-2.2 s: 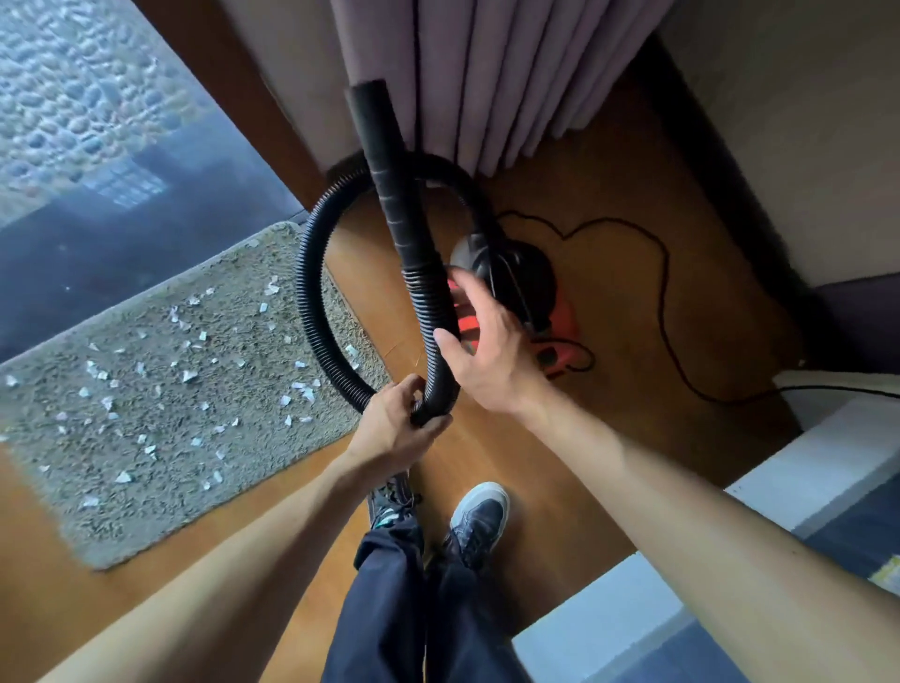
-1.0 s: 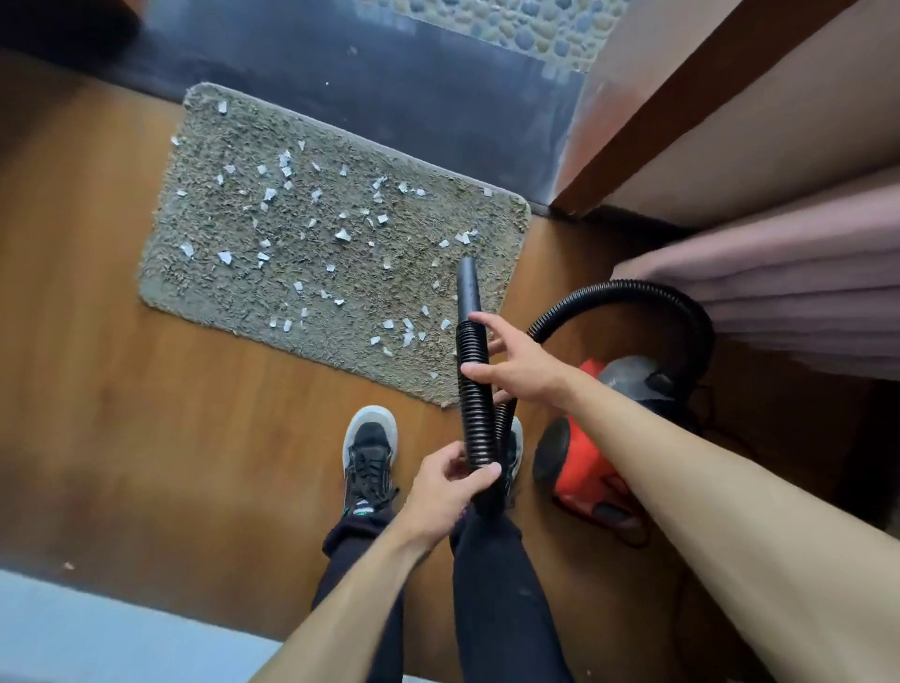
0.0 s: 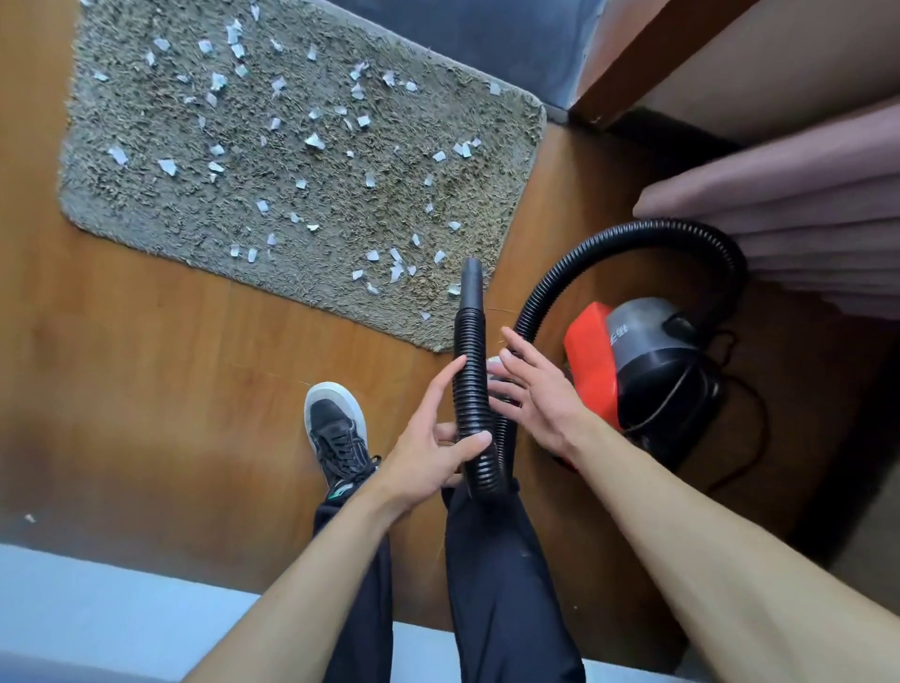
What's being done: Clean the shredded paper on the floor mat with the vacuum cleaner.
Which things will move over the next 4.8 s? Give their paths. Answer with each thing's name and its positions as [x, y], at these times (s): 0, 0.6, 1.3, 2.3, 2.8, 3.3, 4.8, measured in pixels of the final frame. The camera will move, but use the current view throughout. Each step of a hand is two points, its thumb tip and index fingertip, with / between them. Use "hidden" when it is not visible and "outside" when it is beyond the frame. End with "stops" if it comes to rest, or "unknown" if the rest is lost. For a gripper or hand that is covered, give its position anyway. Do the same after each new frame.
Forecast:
black ribbed vacuum hose with nozzle: [471, 345] [500, 355] [492, 359] [450, 380] [447, 364] [460, 342] [382, 346]
left hand: [490, 434]/[467, 358] [512, 439]/[497, 361] [507, 458]/[490, 377] [471, 466]/[448, 392] [461, 436]/[444, 369] [473, 412]/[457, 344] [403, 418]/[378, 352]
right hand: [497, 356]/[495, 333] [606, 431]/[628, 467] [545, 423]/[558, 427] [442, 373]/[445, 339] [435, 356]/[445, 322] [454, 335]/[462, 302] [375, 339]/[382, 303]

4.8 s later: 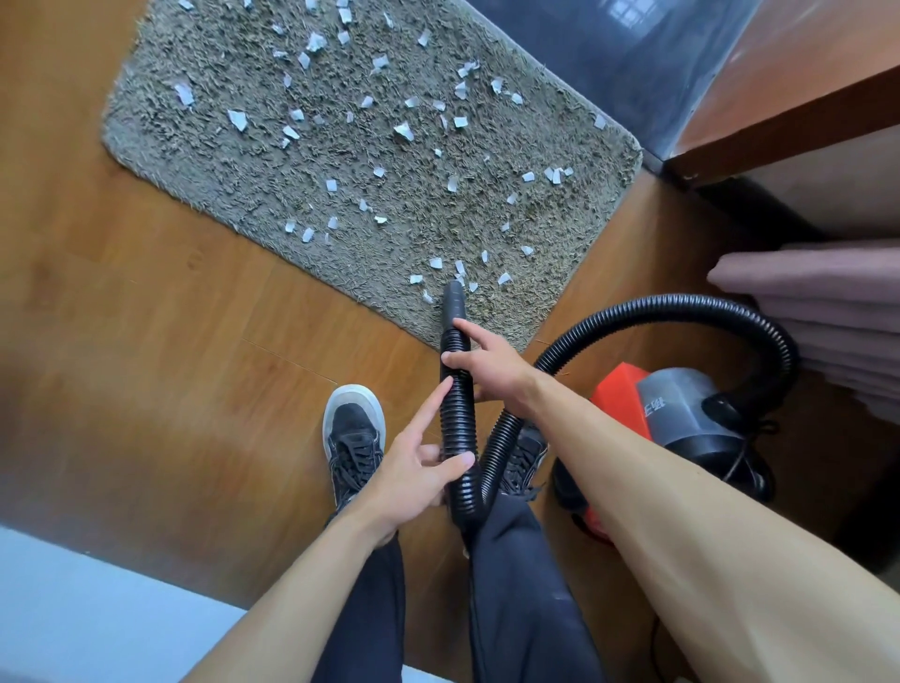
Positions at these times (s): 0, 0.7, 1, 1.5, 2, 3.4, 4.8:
black ribbed vacuum hose with nozzle: [456, 369] [450, 351] [447, 352] [429, 358] [413, 378] [417, 340] [476, 350]
left hand: [475, 455]/[456, 377] [464, 430]/[447, 354] [460, 433]/[445, 358] [446, 440]/[428, 363] [430, 464]/[411, 386] [409, 420]/[407, 343] [482, 428]/[483, 351]
right hand: [446, 358]/[452, 318] [442, 338]/[452, 300] [438, 340]/[447, 302] [422, 347]/[428, 306] [404, 368]/[412, 325] [413, 327]/[433, 293] [470, 341]/[480, 309]

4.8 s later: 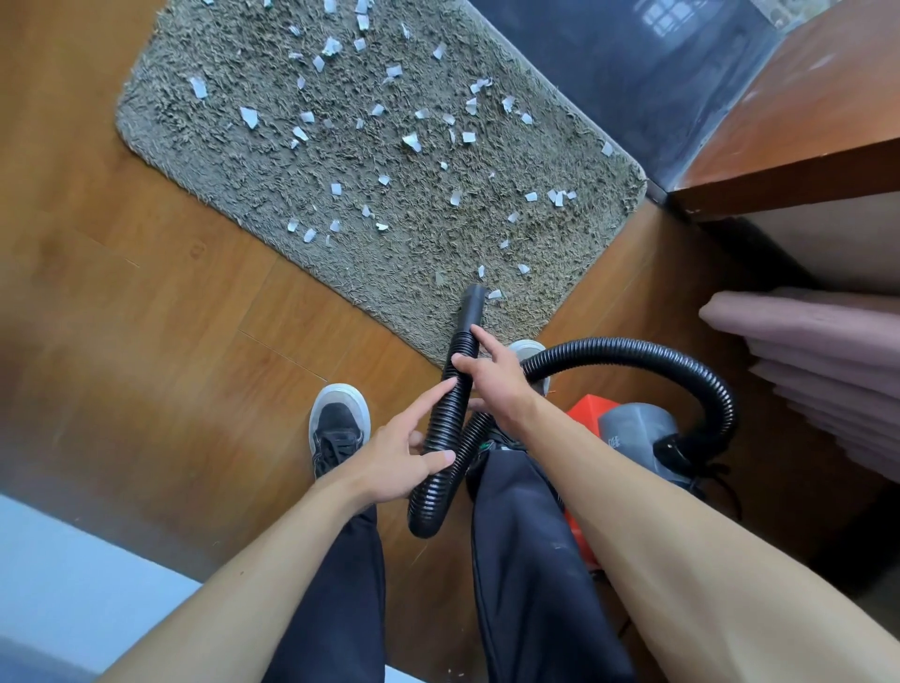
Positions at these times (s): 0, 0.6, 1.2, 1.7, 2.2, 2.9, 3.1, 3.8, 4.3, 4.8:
black ribbed vacuum hose with nozzle: [458, 370] [420, 359] [462, 348] [467, 374] [489, 354] [492, 325] [491, 314] [518, 265] [556, 264] [543, 248]
left hand: [454, 449]/[463, 374] [422, 440]/[420, 364] [458, 425]/[467, 348] [460, 450]/[471, 375] [484, 430]/[497, 353] [492, 401]/[503, 326] [486, 389]/[501, 311] [519, 338]/[532, 263] [551, 331]/[568, 260] [539, 324]/[558, 252]
right hand: [454, 360]/[469, 327] [416, 347]/[429, 309] [461, 337]/[475, 304] [466, 361]/[480, 333] [487, 342]/[501, 312] [491, 314]/[501, 283] [489, 304]/[502, 272] [516, 257]/[527, 227] [553, 256]/[566, 231] [538, 246]/[552, 216]

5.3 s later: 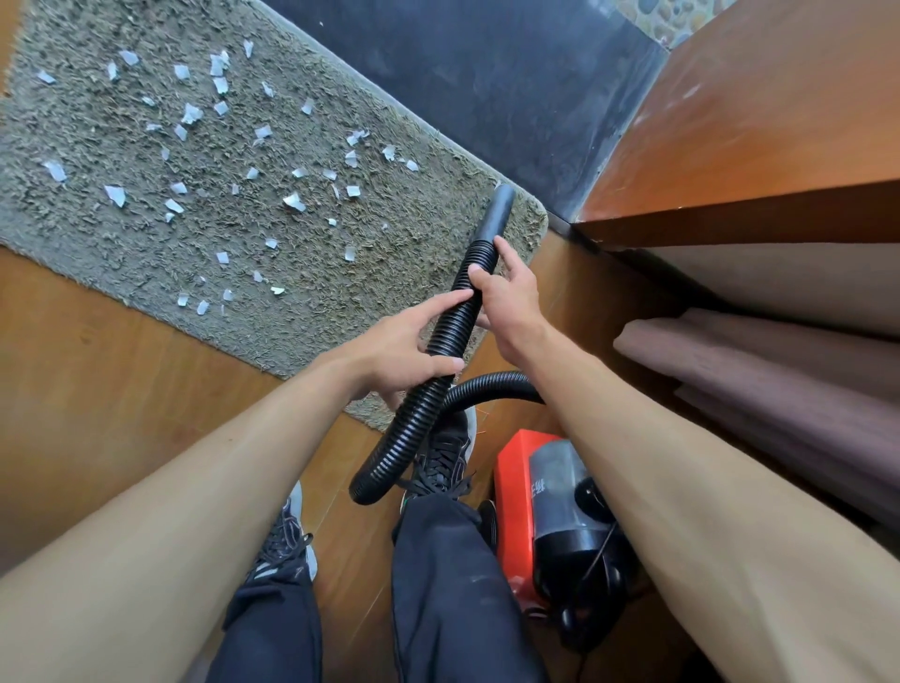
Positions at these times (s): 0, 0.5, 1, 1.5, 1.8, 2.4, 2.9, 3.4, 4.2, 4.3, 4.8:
black ribbed vacuum hose with nozzle: [468, 282] [443, 290] [451, 277] [401, 297] [348, 341] [289, 319] [329, 308] [253, 331] [186, 380] [173, 373] [134, 357]
left hand: [459, 360]/[474, 287] [440, 375]/[450, 298] [440, 359]/[459, 282] [392, 381]/[401, 300] [338, 428]/[343, 345] [271, 409]/[273, 327] [308, 391]/[319, 311] [246, 419]/[239, 338] [172, 470]/[171, 388] [156, 465]/[155, 385] [119, 445]/[105, 367]
right hand: [472, 273]/[493, 237] [444, 280]/[462, 244] [457, 269]/[480, 236] [403, 288]/[423, 250] [348, 330]/[371, 291] [288, 309]/[317, 267] [335, 296]/[364, 263] [252, 320]/[271, 276] [190, 365]/[211, 322] [176, 359]/[200, 316] [138, 345]/[165, 297]

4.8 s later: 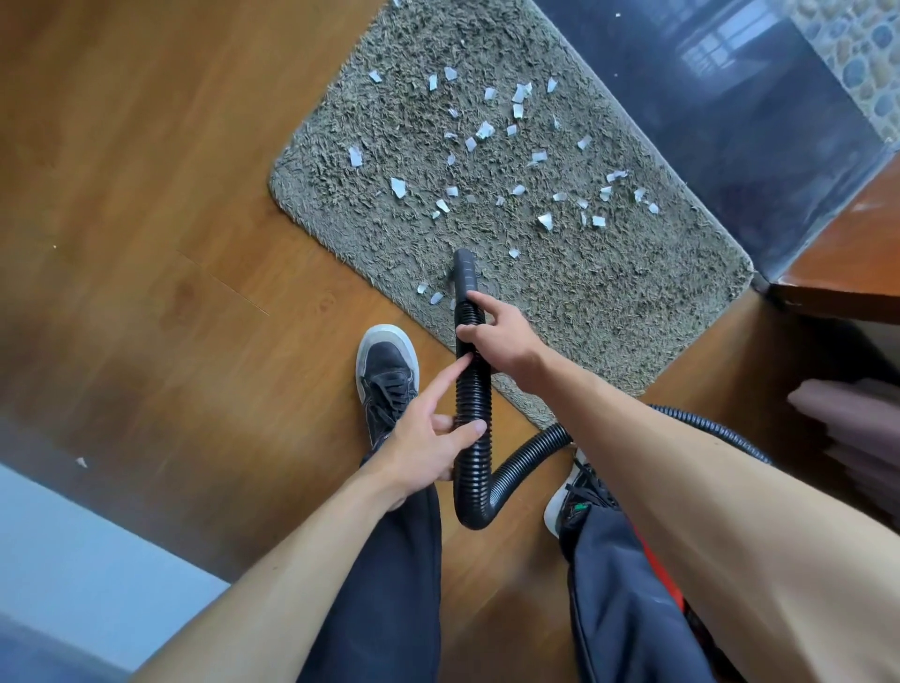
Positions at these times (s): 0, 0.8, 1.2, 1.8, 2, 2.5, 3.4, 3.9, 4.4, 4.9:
black ribbed vacuum hose with nozzle: [471, 342] [450, 367] [450, 386] [436, 362] [452, 367] [425, 365] [430, 368] [455, 328] [499, 320] [536, 293]
left hand: [485, 419]/[475, 350] [459, 444]/[451, 372] [462, 464]/[455, 392] [442, 440]/[438, 368] [456, 444]/[454, 370] [434, 444]/[426, 372] [437, 448]/[433, 375] [455, 414]/[456, 334] [494, 404]/[506, 326] [539, 378]/[550, 298]
right hand: [461, 331]/[468, 290] [442, 357]/[446, 321] [445, 375]/[446, 339] [430, 352]/[433, 315] [447, 356]/[454, 321] [418, 354]/[422, 318] [423, 358]/[428, 323] [451, 318]/[464, 284] [498, 310]/[507, 279] [532, 284]/[542, 254]

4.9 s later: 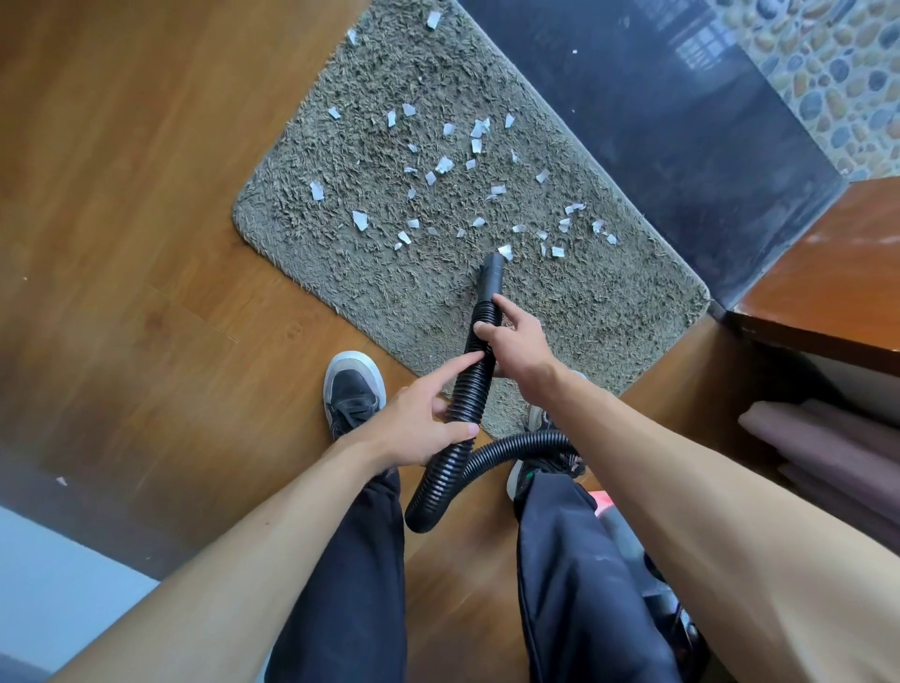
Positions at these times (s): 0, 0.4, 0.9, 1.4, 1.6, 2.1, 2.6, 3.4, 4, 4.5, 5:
black ribbed vacuum hose with nozzle: [481, 339] [506, 332] [494, 314] [520, 305] [521, 315] [500, 309] [552, 321] [542, 325] [564, 297] [581, 291] [619, 314]
left hand: [476, 426]/[488, 350] [499, 413]/[516, 342] [489, 398]/[503, 326] [514, 384]/[529, 316] [516, 394]/[533, 325] [493, 391]/[509, 321] [540, 398]/[563, 329] [530, 404]/[556, 334] [556, 376]/[579, 307] [573, 369]/[598, 302] [611, 380]/[635, 317]
right hand: [480, 328]/[493, 294] [504, 321]/[519, 289] [491, 305]/[506, 271] [519, 296]/[532, 265] [522, 307]/[532, 276] [498, 298]/[512, 265] [553, 312]/[566, 282] [541, 316]/[554, 285] [563, 288]/[574, 258] [578, 284]/[590, 255] [622, 305]/[636, 280]

